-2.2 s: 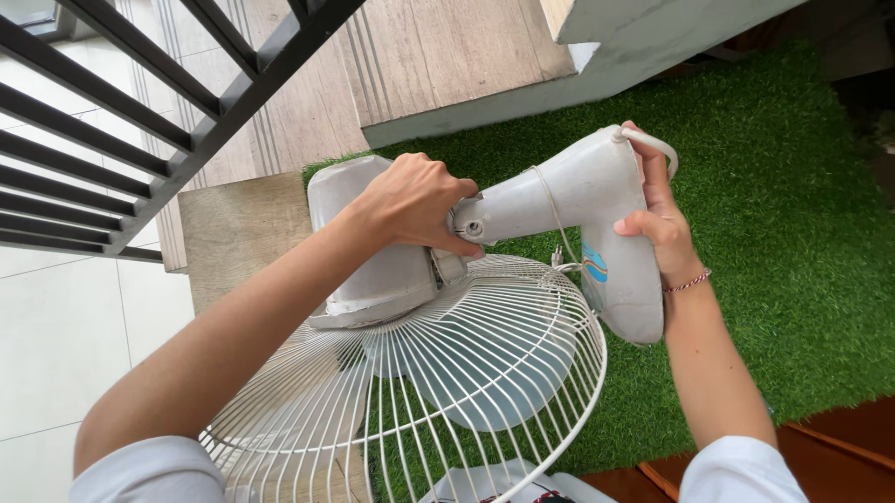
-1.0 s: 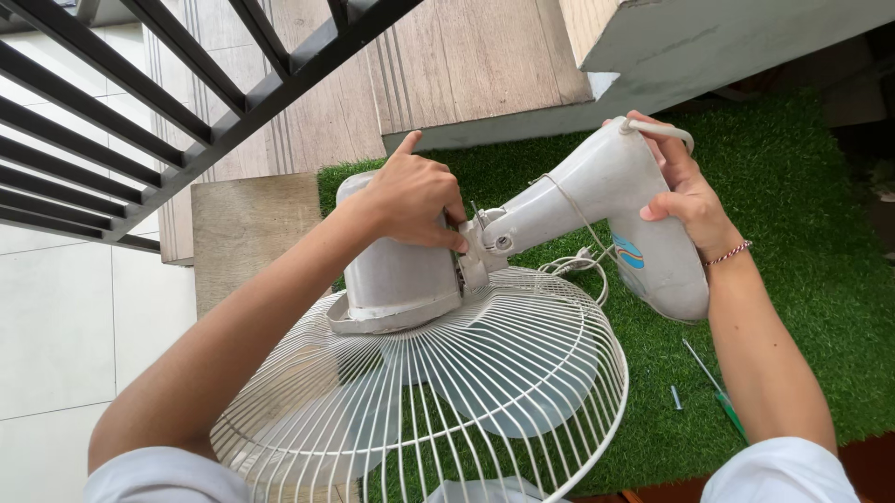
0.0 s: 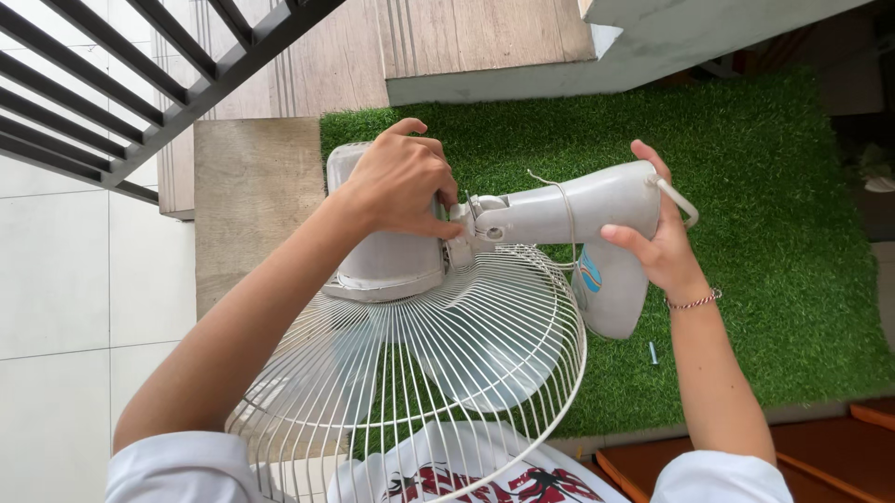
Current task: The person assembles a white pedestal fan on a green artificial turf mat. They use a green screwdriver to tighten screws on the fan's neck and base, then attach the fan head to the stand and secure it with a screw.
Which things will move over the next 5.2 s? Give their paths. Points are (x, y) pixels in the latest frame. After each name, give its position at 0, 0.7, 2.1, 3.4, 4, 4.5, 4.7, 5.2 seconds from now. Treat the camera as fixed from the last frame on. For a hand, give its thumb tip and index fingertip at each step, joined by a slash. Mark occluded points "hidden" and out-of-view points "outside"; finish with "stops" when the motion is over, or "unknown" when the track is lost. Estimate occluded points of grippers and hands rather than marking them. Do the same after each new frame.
white fan stand with base: (608, 214) (606, 229) (646, 203) (621, 204) (614, 203) (608, 196) (608, 195) (601, 184)
left hand: (457, 235)/(438, 206) (464, 255)/(445, 219) (505, 210)/(504, 203) (496, 200)/(503, 192) (495, 203)/(502, 198) (458, 209)/(473, 163) (432, 240)/(434, 203) (438, 235)/(437, 204)
right hand: (601, 231)/(631, 143) (607, 246)/(621, 170) (662, 213)/(674, 136) (627, 215)/(627, 153) (617, 217)/(626, 139) (609, 213)/(619, 128) (609, 209)/(619, 127) (597, 197)/(591, 138)

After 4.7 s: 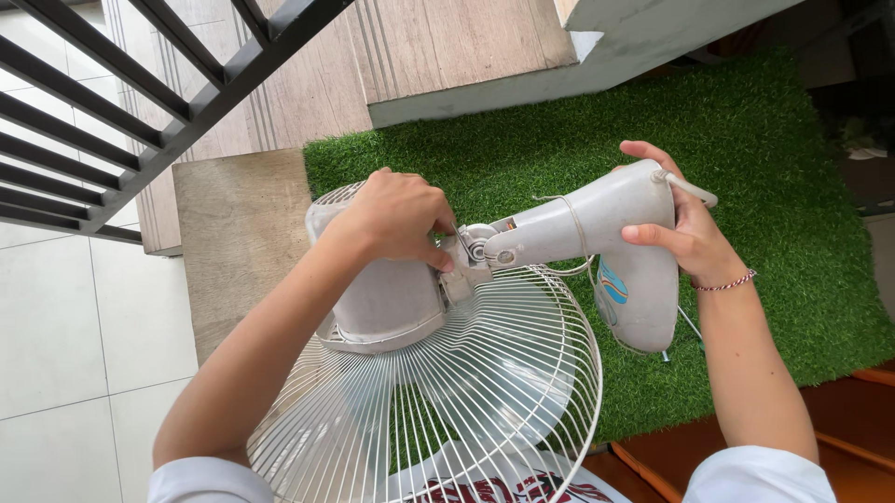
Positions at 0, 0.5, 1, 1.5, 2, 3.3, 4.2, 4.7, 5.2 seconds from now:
white fan stand with base: (621, 219) (614, 209) (610, 211) (613, 216) (612, 199) (574, 169) (596, 182) stops
left hand: (443, 276)/(440, 235) (448, 270)/(443, 236) (448, 268)/(445, 234) (447, 270)/(443, 235) (453, 276)/(448, 239) (457, 277)/(452, 241) (457, 275)/(452, 240) (472, 289)/(471, 231) (477, 270)/(471, 225)
right hand: (624, 236)/(628, 147) (611, 224)/(599, 160) (605, 229)/(603, 151) (604, 235)/(607, 166) (603, 228)/(593, 166) (564, 187)/(535, 116) (584, 198)/(569, 129) (578, 195)/(562, 126) (584, 188)/(574, 121)

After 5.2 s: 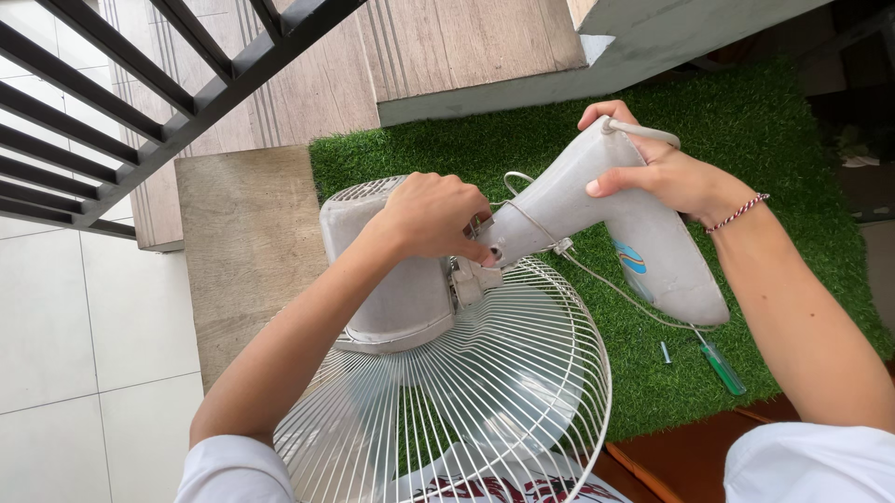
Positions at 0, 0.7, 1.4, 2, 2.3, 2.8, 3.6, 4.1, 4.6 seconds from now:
white fan head with wire cage: (406, 340) (404, 341) (407, 339) (402, 346) (415, 350) (417, 356) stops
white fan stand with base: (601, 182) (594, 179) (602, 179) (586, 177) (578, 184) (582, 179) (608, 194) stops
small silver screw: (666, 352) (666, 352) (666, 352) (666, 352) (666, 352) (684, 351) (513, 288) (502, 281) (506, 280)
left hand: (482, 271)/(477, 227) (483, 285)/(473, 230) (507, 260)/(485, 222) (493, 257)/(474, 218) (494, 263)/(472, 219) (500, 263)/(475, 226) (511, 268)/(487, 233) (508, 264)/(489, 233) (521, 254)/(479, 241)
right hand: (592, 194)/(583, 128) (585, 198)/(575, 127) (591, 194)/(573, 124) (819, 263)/(809, 235) (688, 362)/(690, 357) (680, 354)/(688, 351) (525, 302)/(522, 279) (507, 288)/(509, 265) (513, 293)/(516, 275)

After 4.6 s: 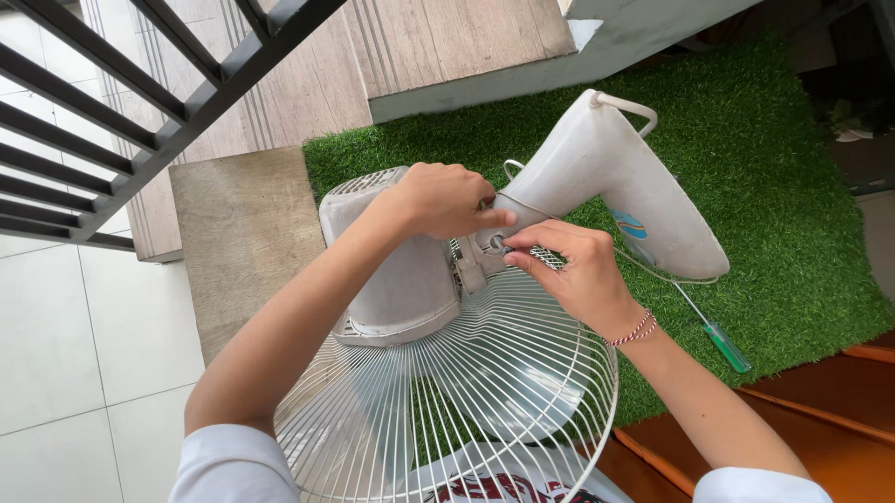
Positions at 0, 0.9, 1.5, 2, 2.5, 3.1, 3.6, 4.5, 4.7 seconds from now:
white fan stand with base: (600, 162) (606, 158) (607, 153) (608, 149) (608, 146) (608, 147) (602, 147) (591, 154) (586, 149)
green-handled screwdriver: (710, 328) (710, 328) (710, 328) (710, 328) (710, 328) (710, 328) (710, 328) (714, 324) (792, 304)
left hand: (516, 223)/(474, 215) (534, 229)/(491, 201) (536, 227)/(491, 199) (538, 221)/(494, 192) (533, 214)/(496, 184) (536, 222)/(494, 191) (534, 222)/(490, 191) (517, 231)/(487, 189) (516, 226)/(478, 192)
right hand: (509, 259)/(512, 242) (510, 256)/(525, 245) (503, 245)/(529, 253) (508, 239)/(523, 260) (510, 256)/(522, 233) (511, 258)/(517, 236) (503, 266)/(509, 236) (728, 353)/(745, 341) (820, 347)/(836, 336)

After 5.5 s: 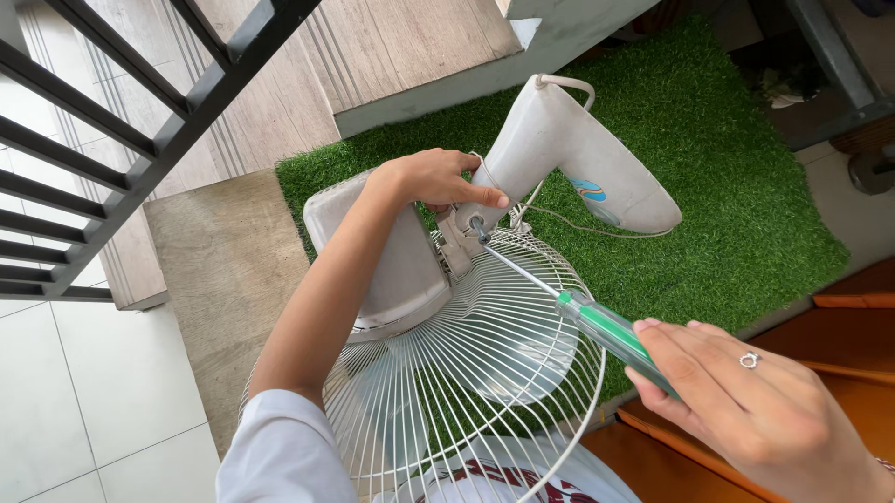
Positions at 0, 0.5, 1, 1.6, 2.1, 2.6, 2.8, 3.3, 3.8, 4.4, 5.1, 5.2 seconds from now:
green-handled screwdriver: (573, 305) (568, 301) (548, 299) (554, 300) (553, 292) (546, 278) (544, 280) (540, 272) (535, 273) (526, 275) (546, 276) (544, 275)
right hand: (649, 378)/(651, 320) (640, 374)/(643, 320) (618, 375)/(626, 321) (620, 379)/(630, 327) (617, 368)/(622, 315) (621, 362)/(622, 301) (600, 352)/(621, 298) (600, 347)/(614, 298) (599, 342)/(591, 294) (581, 333)/(574, 302) (575, 338)/(610, 311) (590, 343)/(577, 289)

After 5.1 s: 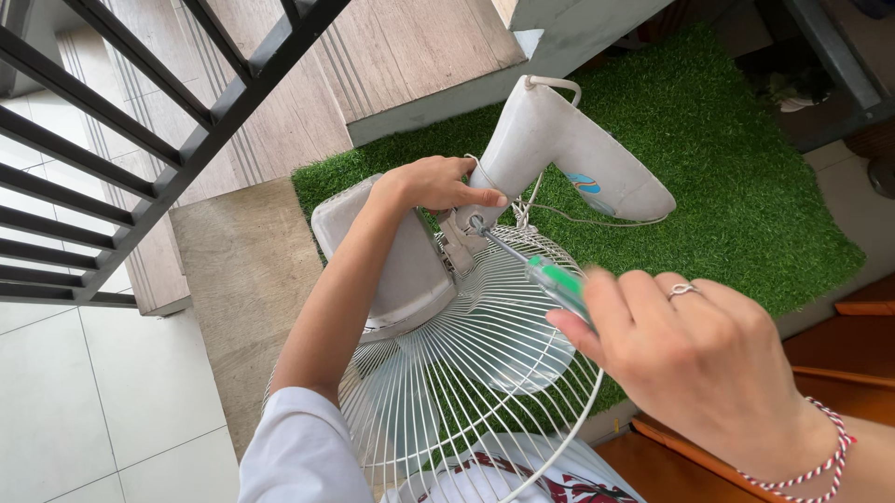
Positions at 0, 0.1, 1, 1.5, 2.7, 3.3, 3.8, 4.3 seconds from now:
green-handled screwdriver: (540, 268) (539, 268) (536, 255) (544, 274) (538, 271) (530, 238) (530, 244) (538, 262)
right hand: (569, 329)/(603, 303) (584, 334)/(571, 281) (552, 310)/(563, 262) (578, 337)/(627, 319) (614, 324)/(589, 272) (557, 275)/(597, 249) (558, 285)/(595, 252) (569, 323)/(617, 289)

